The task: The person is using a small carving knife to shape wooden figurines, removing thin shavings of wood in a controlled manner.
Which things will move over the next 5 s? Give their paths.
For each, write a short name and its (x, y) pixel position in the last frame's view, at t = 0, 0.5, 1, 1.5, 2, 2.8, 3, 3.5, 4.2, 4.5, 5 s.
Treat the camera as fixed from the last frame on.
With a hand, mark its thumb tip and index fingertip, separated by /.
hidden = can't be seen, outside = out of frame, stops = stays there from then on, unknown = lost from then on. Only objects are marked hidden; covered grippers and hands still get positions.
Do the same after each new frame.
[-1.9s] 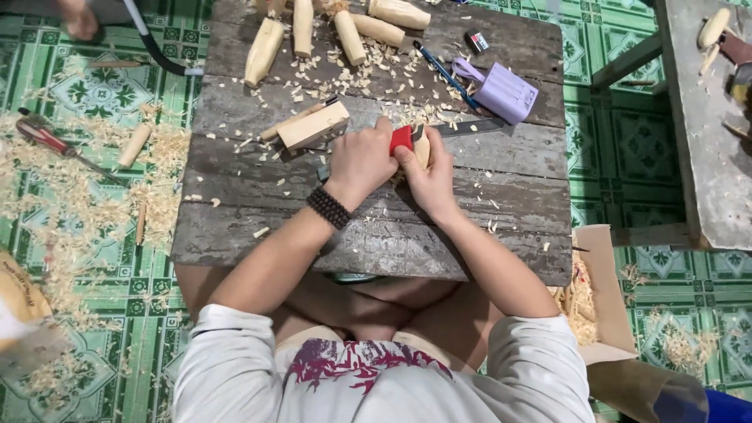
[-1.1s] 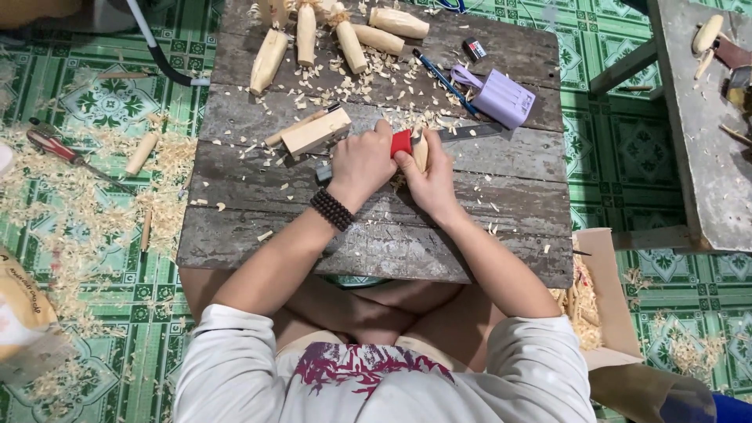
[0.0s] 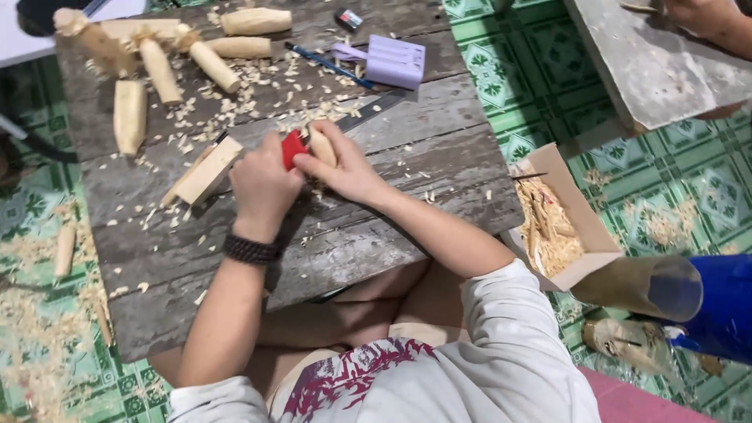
red-handled utility knife: (290, 150) (286, 153) (283, 151) (275, 150) (278, 144) (304, 159) (304, 158) (306, 155) (303, 144) (304, 155) (304, 156)
partly carved tapered wooden figurine: (321, 148) (323, 150) (321, 152) (345, 125) (410, 81) (326, 144) (324, 144) (323, 144) (326, 145) (328, 150) (327, 152)
left hand: (297, 160)/(277, 157) (293, 157)/(275, 157) (290, 150)/(275, 152) (287, 143)/(274, 140) (286, 151)/(279, 140) (308, 163)/(290, 151) (303, 167)/(292, 153) (299, 162)/(290, 157) (299, 157)/(288, 155) (302, 163)/(289, 160) (302, 169)/(291, 166)
right hand: (288, 164)/(297, 134) (289, 168)/(299, 139) (287, 160)/(301, 145) (333, 117)/(332, 91) (388, 79)/(398, 68) (312, 181)/(302, 123) (309, 170)/(302, 125) (295, 163)/(307, 128) (302, 148)/(309, 139) (302, 165)/(307, 134) (296, 170)/(300, 131)

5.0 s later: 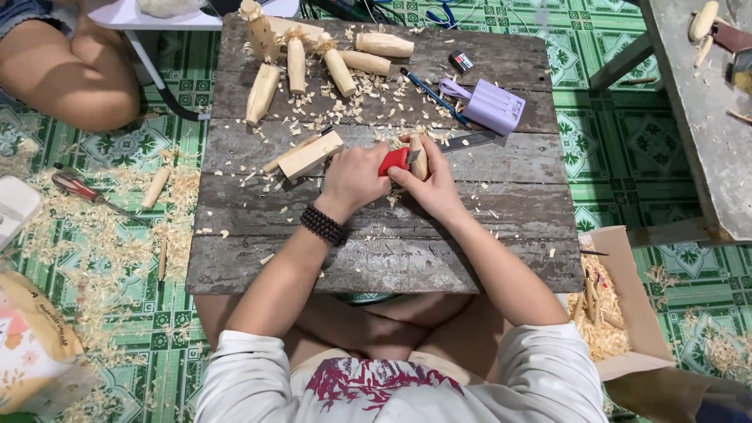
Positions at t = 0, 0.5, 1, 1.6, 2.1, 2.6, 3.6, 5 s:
left hand: (387, 171)/(377, 166) (382, 167)/(373, 164) (379, 171)/(373, 162) (384, 159)/(378, 154) (390, 170)/(379, 165) (393, 158)/(378, 151) (385, 163)/(379, 160) (386, 165)/(376, 162)
right hand: (387, 169)/(400, 138) (387, 165)/(402, 148) (387, 169)/(404, 146) (395, 158)/(402, 158) (388, 169)/(407, 145) (394, 159)/(401, 162) stops

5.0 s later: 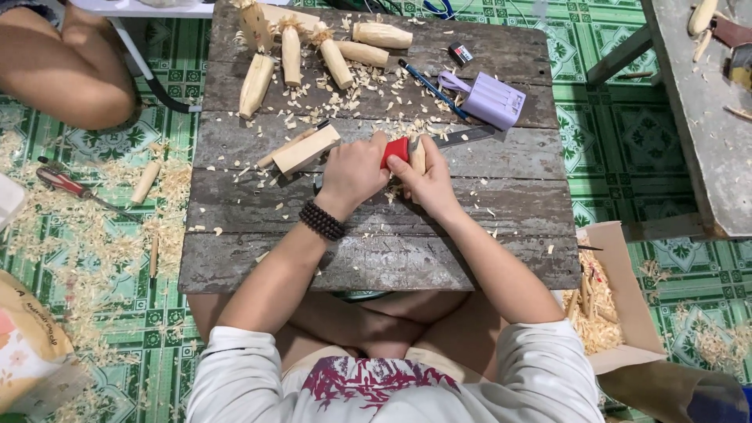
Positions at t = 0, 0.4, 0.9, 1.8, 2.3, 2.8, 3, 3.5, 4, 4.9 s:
left hand: (384, 160)/(373, 156) (378, 173)/(374, 161) (377, 171)/(372, 161) (382, 156)/(373, 154) (378, 164)/(373, 156) (374, 174)/(375, 162) (383, 172)/(376, 164) (383, 165)/(374, 164) (388, 153)/(375, 153) (384, 163)/(374, 158)
right hand: (389, 159)/(404, 156) (383, 175)/(400, 155) (383, 166)/(402, 150) (394, 152)/(404, 161) (396, 161)/(410, 146) (388, 174)/(400, 150) (382, 172)/(403, 153) (385, 166)/(403, 158) (389, 155)/(400, 166) (384, 162)/(400, 155)

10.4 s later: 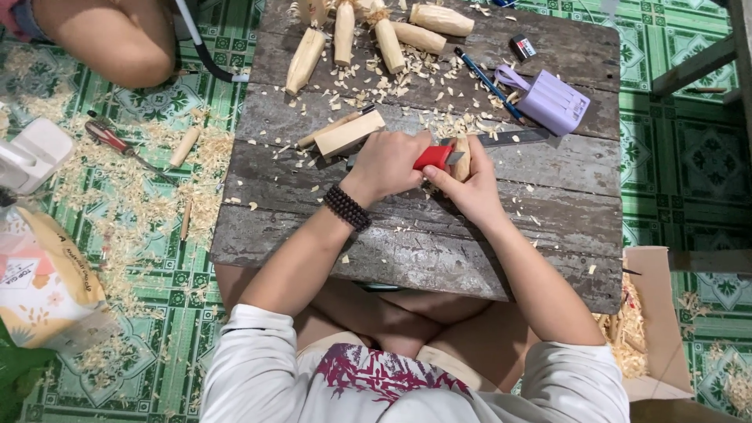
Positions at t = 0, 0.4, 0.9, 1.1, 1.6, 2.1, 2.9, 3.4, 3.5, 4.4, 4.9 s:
partly carved tapered wooden figurine: (461, 160) (461, 160) (467, 159) (458, 158) (462, 159) (459, 156) (505, 146) (514, 153) (518, 148) (480, 162) (469, 162)
left hand: (417, 171)/(413, 160) (416, 170)/(420, 148) (423, 169)/(425, 150) (425, 168)/(413, 151) (424, 161)/(413, 150) (422, 155)/(410, 151) (427, 145)/(418, 150) (426, 146)/(421, 147) (425, 148)/(423, 142) (429, 153)/(422, 148) (425, 164)/(420, 151)
right hand: (425, 168)/(445, 151) (431, 165)/(448, 149) (431, 166)/(454, 145) (424, 160)/(445, 142) (430, 166)/(447, 148) (431, 160)/(450, 147) (493, 134)/(501, 124) (507, 148)/(510, 111) (515, 150)/(512, 103) (465, 156)/(462, 136) (427, 175)/(450, 152)

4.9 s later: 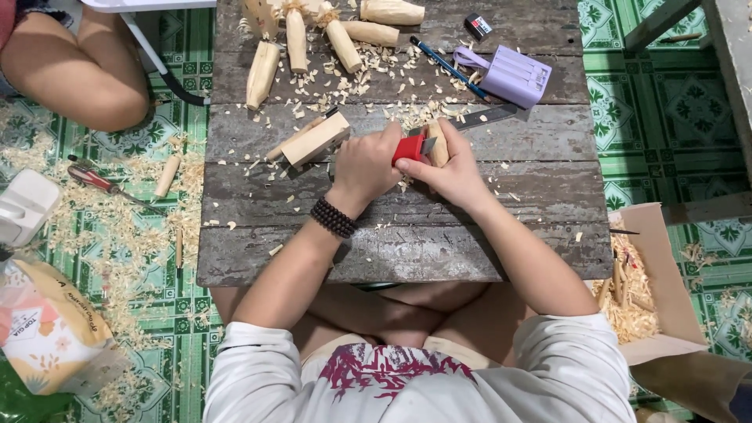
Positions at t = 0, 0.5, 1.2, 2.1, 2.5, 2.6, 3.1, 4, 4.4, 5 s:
left hand: (399, 155)/(392, 143) (400, 149)/(385, 144) (393, 153)/(383, 143) (383, 163)/(384, 147) (386, 161)/(383, 149) (388, 160)/(384, 149) (396, 157)/(383, 153) (398, 149)/(381, 145) (396, 146)/(379, 142) (392, 156)/(379, 144)
right hand: (398, 165)/(417, 139) (395, 154)/(415, 146) (401, 147)/(414, 142) (399, 169)/(410, 130) (401, 167)/(411, 137) (402, 165)/(411, 136) (393, 165)/(411, 135) (397, 149)/(417, 146) (394, 149)/(414, 138) (400, 159)/(413, 128)

